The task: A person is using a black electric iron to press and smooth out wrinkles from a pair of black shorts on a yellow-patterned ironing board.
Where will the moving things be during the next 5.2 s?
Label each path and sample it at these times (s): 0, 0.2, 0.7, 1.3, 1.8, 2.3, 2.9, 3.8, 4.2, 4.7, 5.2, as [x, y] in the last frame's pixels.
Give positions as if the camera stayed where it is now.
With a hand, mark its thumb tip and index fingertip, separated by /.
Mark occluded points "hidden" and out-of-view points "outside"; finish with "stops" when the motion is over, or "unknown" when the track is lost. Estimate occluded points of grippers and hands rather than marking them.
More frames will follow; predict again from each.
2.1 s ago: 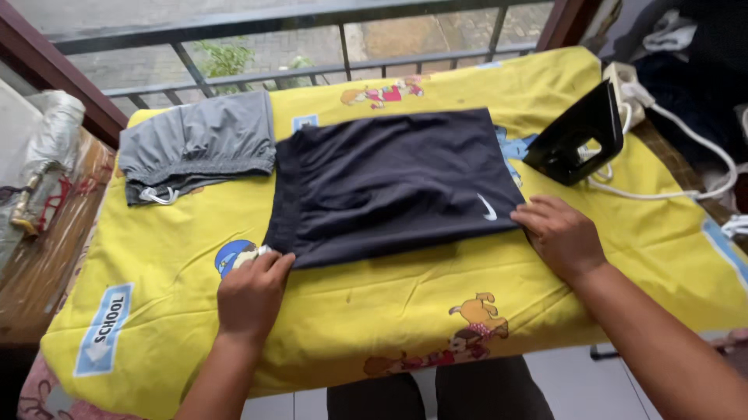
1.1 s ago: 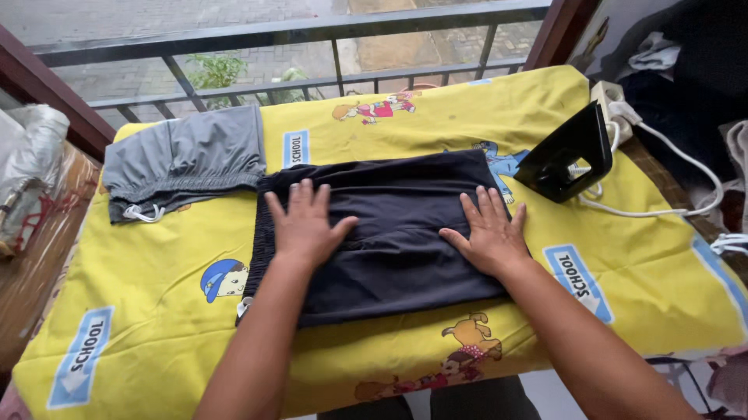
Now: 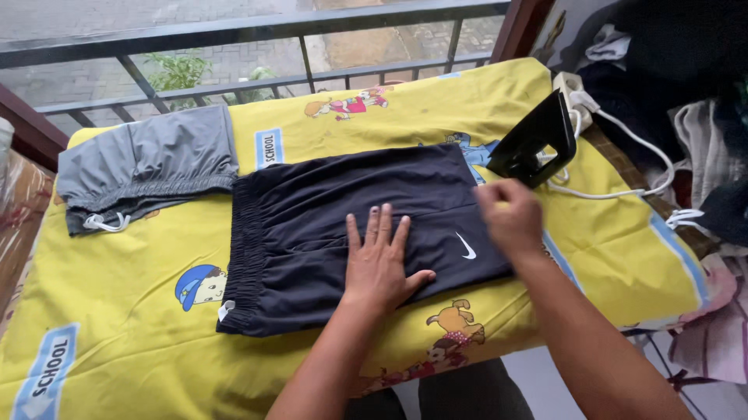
black electric iron: [535, 145] [535, 145] [519, 134] [453, 188] [477, 223] [479, 235] [440, 253] [371, 283] [338, 297] [317, 305] [282, 311]
left hand: [433, 278]/[406, 218] [465, 283]/[450, 234] [462, 272]/[441, 225] [456, 281]/[436, 236] [455, 277]/[434, 234] [452, 263]/[438, 228] [388, 290]/[351, 244] [305, 281]/[288, 251] [249, 288]/[239, 259] [233, 297]/[204, 256] [186, 303]/[155, 275]
right hand: [479, 190]/[482, 193] [558, 173]/[588, 178] [526, 120]/[533, 126] [430, 157]/[453, 149] [458, 184]/[491, 191] [457, 201]/[490, 202] [427, 245]/[439, 235] [366, 294]/[372, 276] [333, 310]/[340, 289] [310, 317]/[318, 292] [263, 317]/[281, 292]

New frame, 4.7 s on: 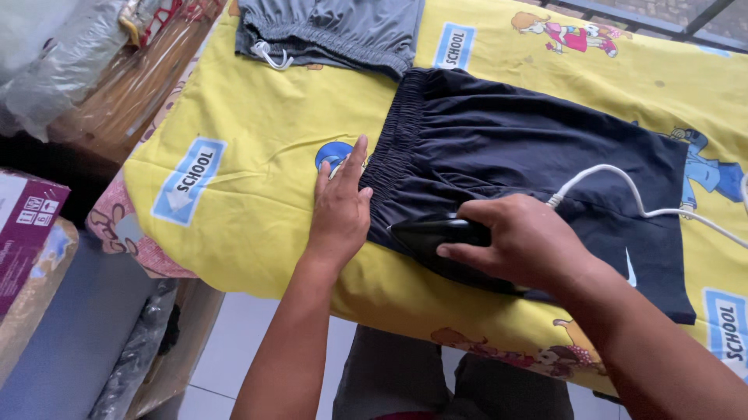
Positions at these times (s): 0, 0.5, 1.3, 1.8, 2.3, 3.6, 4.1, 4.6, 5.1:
black electric iron: [465, 247] [430, 234] [481, 237] [535, 229] [508, 170] [479, 118] [518, 124] [579, 143] [625, 155]
left hand: [367, 191]/[364, 137] [335, 177]/[319, 133] [412, 219]/[389, 157] [474, 232]/[443, 160] [483, 235]/[440, 164] [452, 167]/[418, 121] [450, 169]/[418, 122] stops
right hand: [449, 253]/[463, 233] [405, 230]/[427, 213] [449, 227]/[479, 216] [519, 219]/[553, 203] [481, 163]/[503, 134] [454, 101]/[480, 84] [488, 99]/[520, 86] [545, 118]/[579, 105] [603, 126]/[638, 118]

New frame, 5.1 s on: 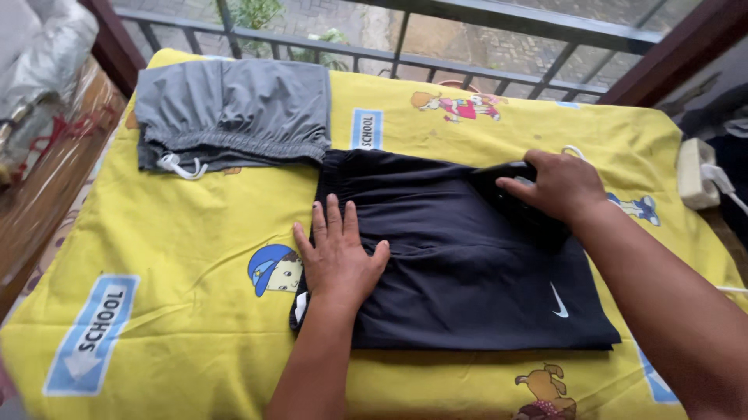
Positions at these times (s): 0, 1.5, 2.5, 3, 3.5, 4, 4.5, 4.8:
black shorts: [450, 251] [450, 251] [450, 251] [450, 251] [450, 251] [450, 251] [455, 267] [458, 263]
black electric iron: [526, 204] [531, 200] [580, 280] [573, 324] [617, 336] [574, 254] [553, 213] [564, 222]
left hand: [384, 247]/[349, 206] [383, 249]/[355, 207] [380, 245]/[353, 207] [379, 243]/[351, 206] [376, 242]/[348, 204] [588, 360]/[590, 333] [597, 333]/[598, 331] [584, 315]/[589, 313]
right hand: [503, 183]/[527, 171] [508, 178]/[531, 170] [577, 239]/[604, 242] [559, 321]/[572, 294] [595, 316]/[617, 304] [567, 216]/[597, 217] [538, 187]/[558, 179] [558, 185]/[586, 185]

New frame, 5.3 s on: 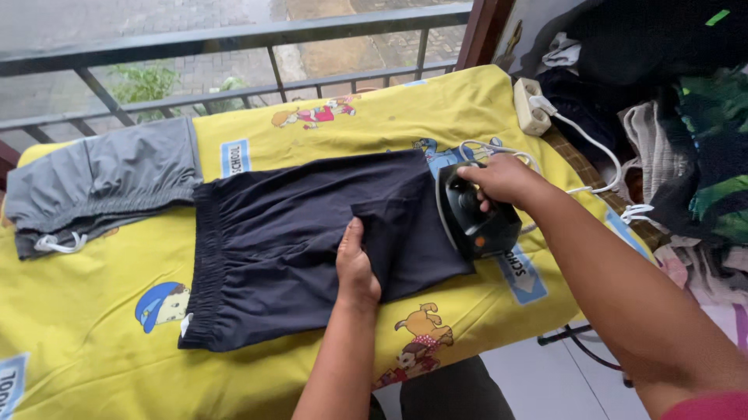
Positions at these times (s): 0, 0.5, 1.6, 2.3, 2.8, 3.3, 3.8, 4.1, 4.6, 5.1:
black shorts: [325, 245] [324, 247] [313, 242] [313, 242] [310, 240] [298, 240] [290, 242] [280, 245] [275, 246] [299, 235]
black electric iron: [476, 210] [439, 209] [437, 254] [402, 251] [376, 274] [355, 280] [304, 300] [271, 313] [264, 314] [295, 303]
left hand: [357, 221]/[365, 215] [345, 216]/[365, 210] [422, 326]/[395, 271] [351, 308]/[328, 322] [300, 328]/[275, 302] [225, 345]/[236, 333] [209, 355]/[230, 343] [160, 381]/[169, 349] [144, 373]/[146, 356] [223, 325]/[139, 310]
right hand: [460, 177]/[476, 190] [410, 175]/[435, 185] [417, 251]/[446, 237] [394, 270]/[402, 247] [371, 287]/[375, 264] [342, 293]/[344, 271] [303, 313]/[303, 288] [268, 324]/[269, 298] [261, 325]/[264, 300] [285, 316]/[305, 294]

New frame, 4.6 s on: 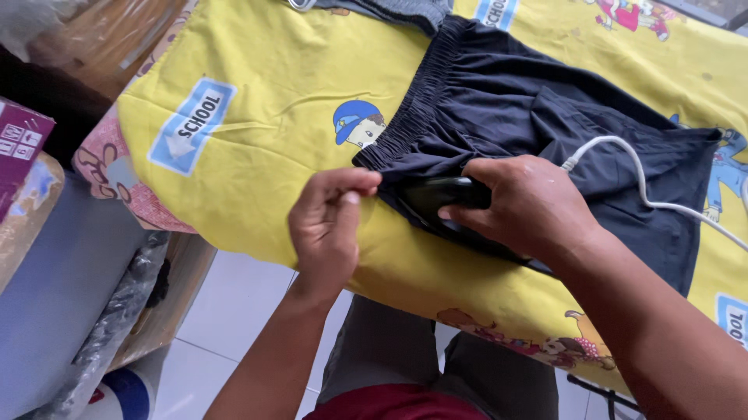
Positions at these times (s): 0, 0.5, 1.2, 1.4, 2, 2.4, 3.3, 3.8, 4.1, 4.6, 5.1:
black shorts: [538, 149] [535, 149] [546, 146] [546, 164] [546, 164] [546, 164] [546, 164] [546, 164] [546, 164] [525, 165] [584, 178]
black electric iron: [462, 208] [499, 219] [448, 207] [523, 229] [665, 266] [662, 251] [675, 235] [675, 243] [675, 209] [680, 202] [670, 192]
left hand: [355, 191]/[371, 177] [414, 188]/[360, 119] [407, 189]/[407, 162] [502, 246]/[511, 196] [566, 327]/[567, 256] [563, 325]/[567, 257] [614, 340]/[625, 258] [622, 348]/[621, 260] [624, 348]/[625, 262] [567, 120]/[565, 61] [562, 157]/[549, 147]
right hand: [453, 216]/[470, 193] [480, 224]/[515, 218] [428, 209]/[458, 187] [485, 232]/[502, 210] [648, 241]/[685, 241] [655, 218]/[692, 223] [693, 180]/[699, 173] [701, 195]/[708, 189] [709, 148]/[722, 147] [716, 138]/[723, 137] [710, 135]/[715, 136]

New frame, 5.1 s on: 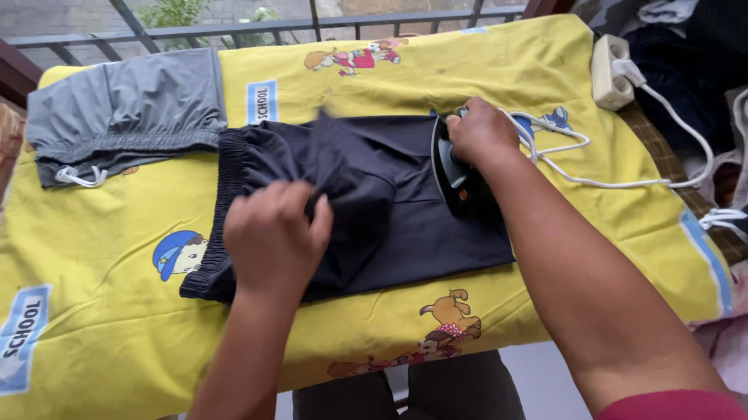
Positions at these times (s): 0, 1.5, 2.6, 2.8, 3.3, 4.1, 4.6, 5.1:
black shorts: [356, 208] [371, 214] [360, 212] [360, 212] [349, 213] [340, 213] [350, 215] [348, 220]
black electric iron: [463, 166] [448, 173] [421, 149] [406, 170] [345, 147] [327, 142] [313, 140] [300, 152]
left hand: [325, 205]/[311, 203] [268, 122]/[275, 128] [332, 173]/[282, 140] [328, 173]/[273, 135] [263, 152]/[236, 120] [205, 147]/[210, 138] [228, 171]/[212, 153] [216, 165]/[204, 152]
right hand: [452, 118]/[464, 113] [431, 172]/[435, 147] [402, 145]/[406, 118] [389, 171]/[385, 143] [324, 145]/[327, 123] [307, 133]/[312, 111] [288, 131]/[297, 110] [285, 153]/[285, 129]

